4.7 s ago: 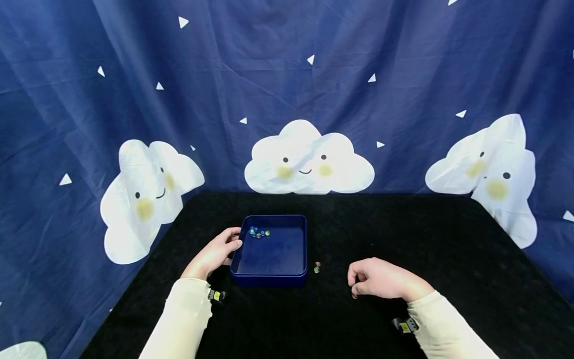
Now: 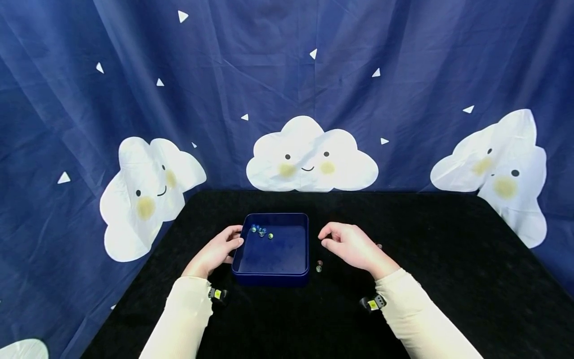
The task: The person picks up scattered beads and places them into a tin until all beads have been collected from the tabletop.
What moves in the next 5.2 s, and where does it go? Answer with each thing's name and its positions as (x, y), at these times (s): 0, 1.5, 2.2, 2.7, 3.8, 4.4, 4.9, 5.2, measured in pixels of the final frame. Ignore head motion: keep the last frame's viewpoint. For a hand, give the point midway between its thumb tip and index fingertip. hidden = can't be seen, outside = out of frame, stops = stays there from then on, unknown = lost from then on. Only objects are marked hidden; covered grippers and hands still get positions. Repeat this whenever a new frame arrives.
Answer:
reddish amber glass bead: (319, 263) (307, 233) (264, 231) stops
right hand: (320, 242) (302, 235) (323, 232) (356, 233) (376, 248) (386, 252) (379, 245) (371, 242)

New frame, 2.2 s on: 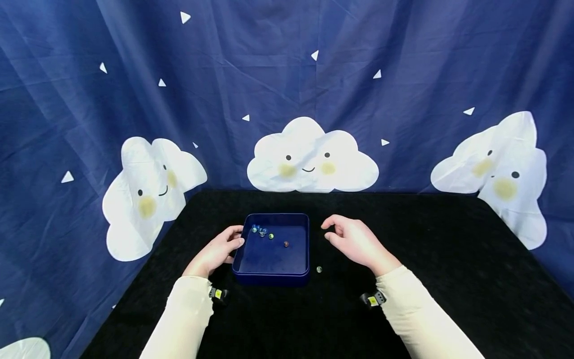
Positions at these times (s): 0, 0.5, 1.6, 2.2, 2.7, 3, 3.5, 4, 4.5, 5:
red glass bead: hidden hidden hidden (387, 251) (380, 245) (372, 243) (355, 235) (336, 235) (317, 242) (306, 250)
right hand: (323, 233) (357, 234) (377, 249) (386, 252) (380, 246) (372, 243) (355, 235) (336, 235) (315, 243) (304, 251)

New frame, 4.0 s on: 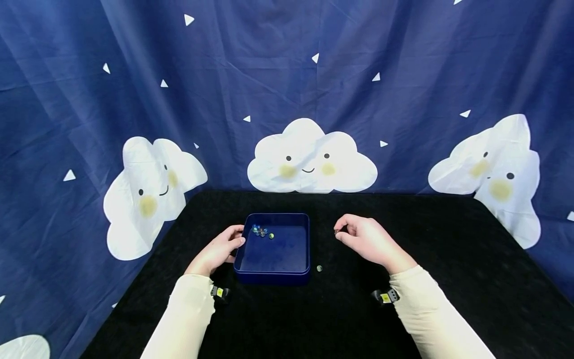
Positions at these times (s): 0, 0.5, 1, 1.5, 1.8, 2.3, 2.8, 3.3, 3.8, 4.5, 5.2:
red glass bead: (337, 233) (319, 240) (309, 247) (308, 250) (306, 249) (272, 233) stops
yellow-green glass bead: (319, 268) (319, 268) (319, 268) (319, 268) (319, 268) (319, 268) (320, 268) (320, 269) (321, 268) (317, 260) (314, 258)
right hand: (336, 234) (316, 242) (305, 250) (305, 253) (303, 252) (316, 252) (318, 270) (320, 272) (320, 271) (316, 264) (312, 262)

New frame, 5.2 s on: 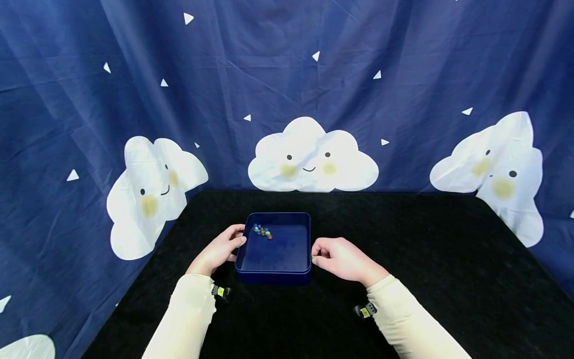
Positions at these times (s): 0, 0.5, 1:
yellow-green glass bead: (315, 257) (301, 246) (295, 251)
right hand: (313, 261) (300, 247) (309, 240)

